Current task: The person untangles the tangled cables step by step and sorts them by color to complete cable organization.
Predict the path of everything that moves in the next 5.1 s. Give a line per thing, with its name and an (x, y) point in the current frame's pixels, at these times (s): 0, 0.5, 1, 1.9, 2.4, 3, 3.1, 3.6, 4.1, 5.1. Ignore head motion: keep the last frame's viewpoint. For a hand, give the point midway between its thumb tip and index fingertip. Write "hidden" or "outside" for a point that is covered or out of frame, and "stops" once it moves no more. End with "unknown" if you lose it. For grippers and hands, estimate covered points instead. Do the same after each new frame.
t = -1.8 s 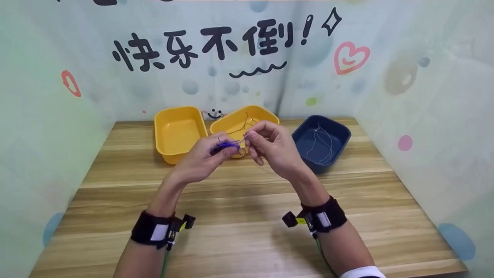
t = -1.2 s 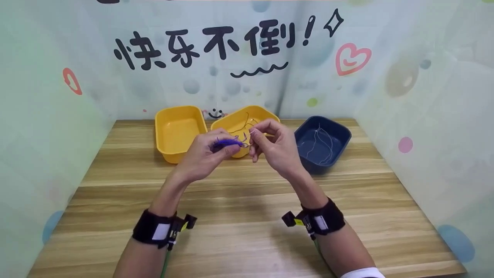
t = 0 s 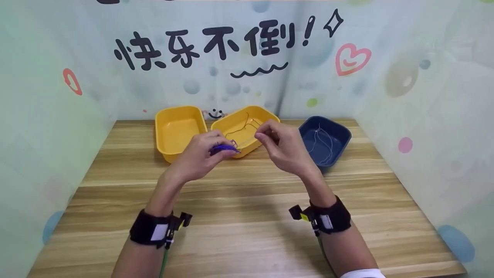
tangled purple wire bundle: (224, 148) (216, 143) (201, 137) (196, 129) (210, 135) (223, 143) (223, 143) (231, 139) (235, 138) (254, 123)
thin white wire: (249, 141) (260, 132) (319, 137) (313, 144) (315, 145) stops
left hand: (234, 147) (226, 144) (212, 137) (207, 126) (218, 128) (222, 125) (223, 125) (226, 124) (229, 121) (199, 111)
right hand: (255, 130) (279, 116) (320, 105) (318, 134) (285, 129) (229, 133) (229, 134) (239, 126) (239, 125) (259, 114)

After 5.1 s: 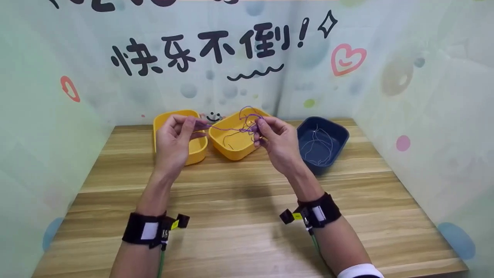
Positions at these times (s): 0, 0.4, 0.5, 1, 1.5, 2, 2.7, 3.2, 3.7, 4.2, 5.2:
tangled purple wire bundle: (250, 125) (268, 117) (271, 116) (277, 112) (271, 116) (268, 118) (242, 132) (248, 130) (269, 115) (270, 115) (250, 136)
thin purple wire: (220, 129) (220, 122) (220, 121) (221, 122) (224, 126) (231, 122) (217, 125) (201, 123) (172, 140) (177, 139) (168, 143)
left hand: (195, 114) (182, 114) (178, 113) (178, 117) (187, 116) (181, 107) (227, 124) (207, 121) (170, 127) (176, 131) (239, 124)
right hand: (256, 116) (272, 109) (276, 107) (283, 103) (274, 106) (271, 107) (246, 122) (252, 119) (273, 107) (274, 107) (252, 125)

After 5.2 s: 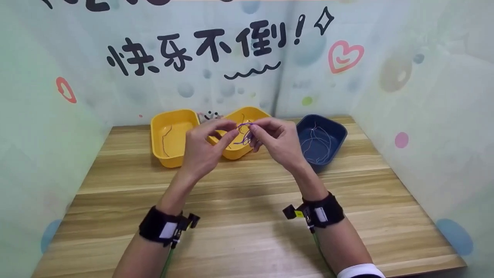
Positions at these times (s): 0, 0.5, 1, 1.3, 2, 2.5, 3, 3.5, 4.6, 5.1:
tangled purple wire bundle: (247, 134) (246, 132) (265, 121) (266, 122) (267, 127) (274, 123) (274, 122) (269, 125) (250, 133) (245, 135)
thin purple wire: hidden (232, 118) (222, 125) (218, 128) (212, 128) (181, 123) (162, 115) (180, 133) stops
left hand: (235, 122) (218, 113) (194, 125) (187, 129) (178, 127) (168, 125) (147, 119) (174, 134) (236, 124) (234, 123)
right hand: (248, 122) (249, 126) (269, 112) (269, 115) (265, 119) (274, 113) (275, 112) (269, 114) (253, 125) (251, 128)

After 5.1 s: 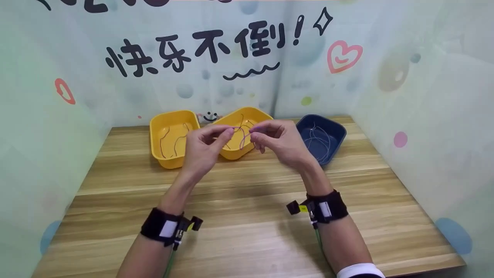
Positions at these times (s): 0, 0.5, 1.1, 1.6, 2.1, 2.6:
tangled purple wire bundle: (244, 137) (235, 132) (232, 127) (230, 132) (187, 126) (158, 123)
left hand: (233, 125) (201, 113) (191, 120) (192, 132) (168, 121) (141, 119)
right hand: (249, 129) (258, 134) (266, 126) (268, 121) (267, 114) (270, 113)

